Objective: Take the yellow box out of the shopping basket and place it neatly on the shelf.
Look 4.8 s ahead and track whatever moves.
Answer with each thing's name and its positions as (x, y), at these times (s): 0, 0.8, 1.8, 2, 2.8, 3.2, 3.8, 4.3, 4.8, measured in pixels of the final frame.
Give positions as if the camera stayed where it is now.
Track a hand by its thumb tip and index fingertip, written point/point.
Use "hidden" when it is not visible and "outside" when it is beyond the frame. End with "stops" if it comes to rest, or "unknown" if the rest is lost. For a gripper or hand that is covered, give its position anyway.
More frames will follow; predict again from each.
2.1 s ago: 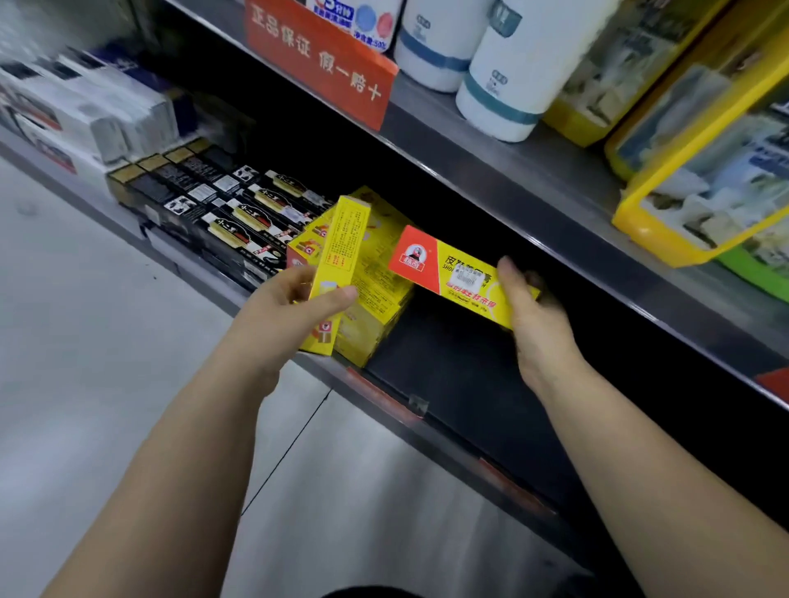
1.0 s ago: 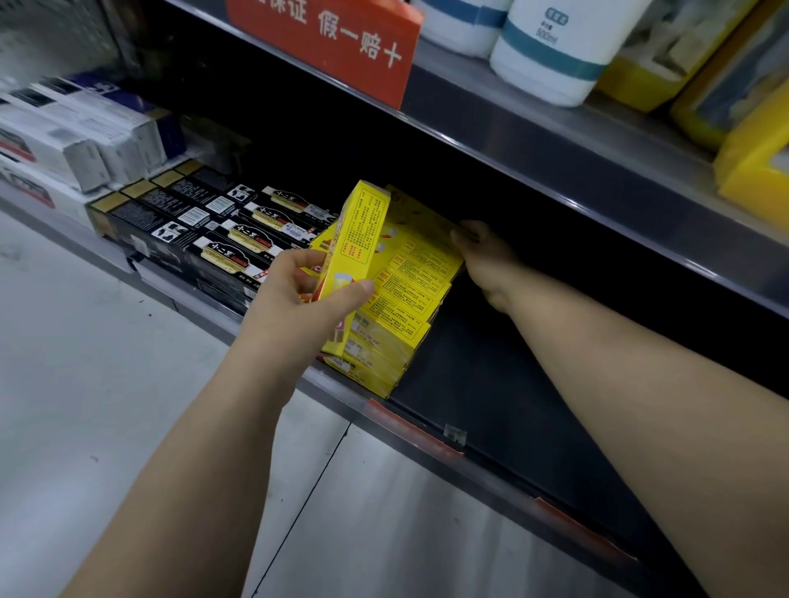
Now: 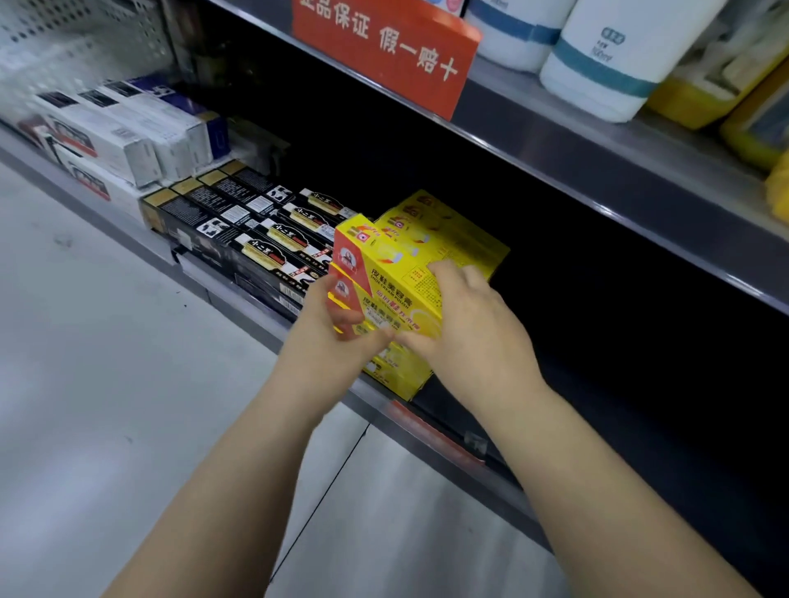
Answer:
yellow box with red end: hidden hidden hidden outside hidden hidden hidden outside (532, 482)
yellow box with red end: hidden hidden outside outside outside outside hidden outside (684, 442)
left hand: (393, 320)/(341, 266) (730, 484)/(749, 448) unknown
right hand: (392, 324)/(425, 262) outside outside outside outside outside unknown

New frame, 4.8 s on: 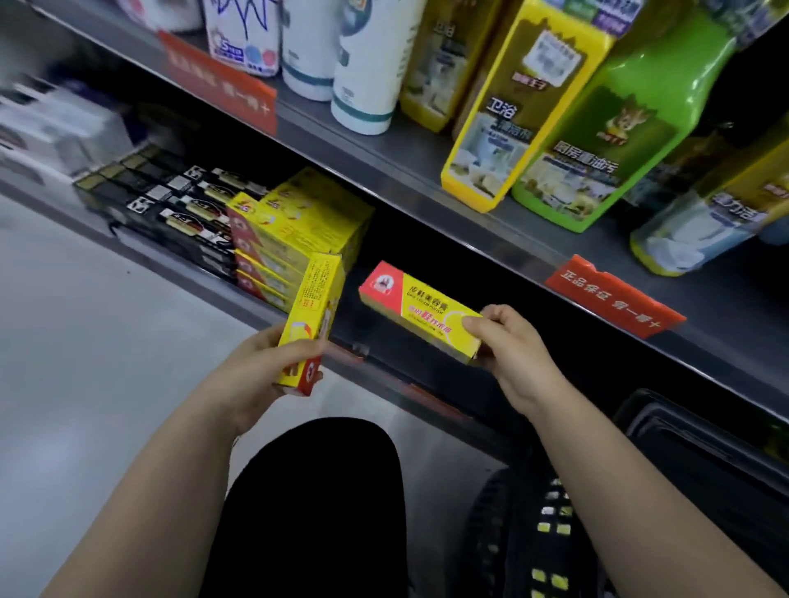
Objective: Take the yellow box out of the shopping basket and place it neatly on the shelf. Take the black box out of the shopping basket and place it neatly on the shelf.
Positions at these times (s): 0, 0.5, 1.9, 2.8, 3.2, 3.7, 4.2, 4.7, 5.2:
yellow box with red end: (309, 323) (234, 310) (287, 251) (301, 200) (308, 201) stops
yellow box with red end: (423, 312) (366, 231) (292, 213) stops
left hand: (327, 346)/(327, 333) (259, 323)/(236, 298) (256, 275)/(239, 230) (302, 278)/(299, 231) (361, 288)/(367, 258) (669, 522)/(680, 509) outside outside/(681, 594) outside/(669, 586)
right hand: (460, 320)/(469, 317) (373, 256)/(383, 238) (302, 265)/(309, 237) (321, 219)/(330, 196) (388, 291)/(391, 273) (681, 518)/(686, 502) outside outside outside

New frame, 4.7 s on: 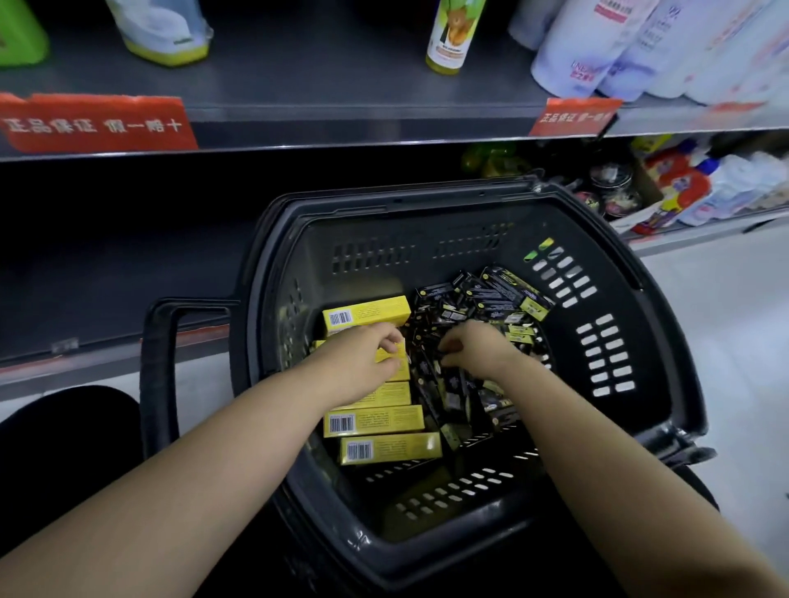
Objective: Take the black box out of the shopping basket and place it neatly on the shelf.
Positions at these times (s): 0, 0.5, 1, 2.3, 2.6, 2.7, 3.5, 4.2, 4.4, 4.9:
black box with yellow end: hidden (393, 351) (375, 334) (380, 337) (374, 334) (373, 333) outside outside outside outside
black box with yellow end: hidden hidden hidden (399, 332) (396, 325) (397, 322) (121, 297) outside outside outside
black box with yellow end: hidden hidden hidden hidden (453, 320) (436, 307) (191, 293) (38, 303) (37, 331) (19, 344)
left hand: (400, 355)/(405, 335) (399, 341)/(393, 337) (407, 308)/(392, 325) (411, 347)/(404, 335) (412, 333)/(397, 327) (414, 325)/(399, 323) (108, 300)/(154, 280) outside outside outside
right hand: (443, 360)/(440, 347) (454, 329)/(452, 334) (455, 395)/(472, 386) (523, 347)/(507, 321) (462, 345)/(472, 327) (432, 337)/(441, 308) (140, 260)/(157, 220) (51, 295)/(47, 272) (73, 317)/(53, 303) outside

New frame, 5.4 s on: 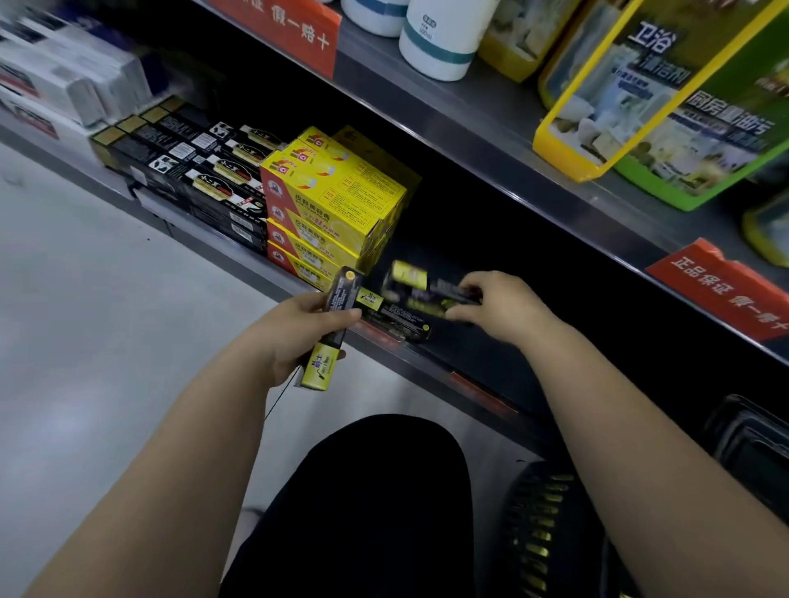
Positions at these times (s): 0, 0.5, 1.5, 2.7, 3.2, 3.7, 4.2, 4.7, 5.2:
black box with yellow end: (329, 328) (322, 338) (428, 277) (409, 289) stops
black box with yellow end: (432, 289) (395, 295) (403, 302) stops
left hand: (362, 313)/(357, 307) (346, 316)/(329, 320) (364, 332)/(361, 310) outside outside outside outside outside outside
right hand: (443, 312)/(451, 297) (402, 313)/(418, 294) (450, 292)/(456, 278) outside outside outside outside outside outside

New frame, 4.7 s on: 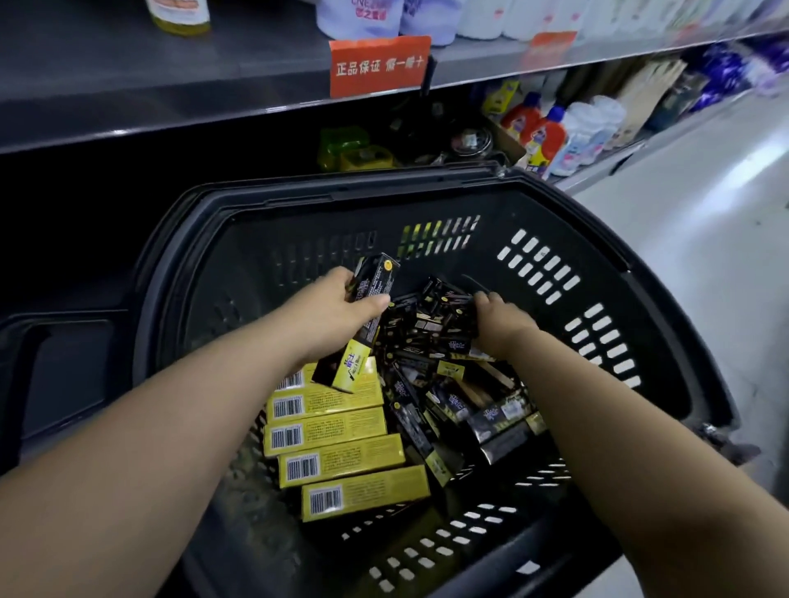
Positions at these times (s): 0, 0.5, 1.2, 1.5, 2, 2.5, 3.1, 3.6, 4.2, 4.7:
black box with yellow end: (361, 323) (381, 301) (373, 297) (374, 289) (96, 237) outside outside outside outside outside
black box with yellow end: hidden (420, 317) (399, 309) (400, 302) (145, 239) outside outside outside outside outside
black box with yellow end: hidden hidden hidden hidden (158, 237) outside outside outside stops
left hand: (388, 290)/(359, 272) (396, 265)/(375, 263) (407, 316)/(392, 290) (412, 301)/(385, 273) (156, 221)/(193, 211) outside outside outside outside outside
right hand: (479, 338)/(477, 299) (397, 282)/(412, 302) (492, 384)/(487, 340) (452, 358)/(480, 361) (187, 192)/(197, 239) outside outside outside outside outside

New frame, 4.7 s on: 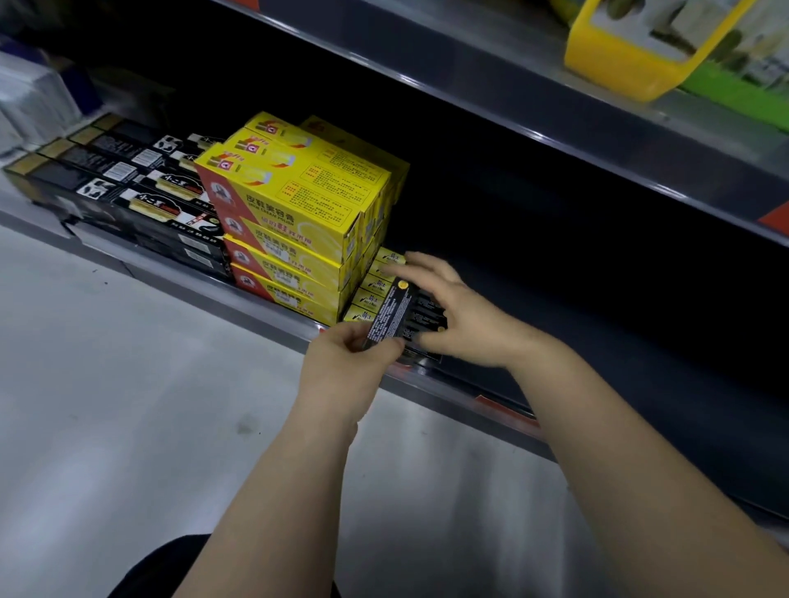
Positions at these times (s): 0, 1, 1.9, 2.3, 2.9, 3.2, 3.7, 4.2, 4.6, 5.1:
black box with yellow end: (388, 318) (426, 256) hidden hidden hidden hidden hidden hidden hidden hidden
left hand: (399, 333)/(388, 322) (481, 365)/(482, 335) outside outside outside outside outside outside outside outside
right hand: (409, 339)/(376, 268) (500, 303)/(496, 275) outside outside outside outside outside outside outside outside

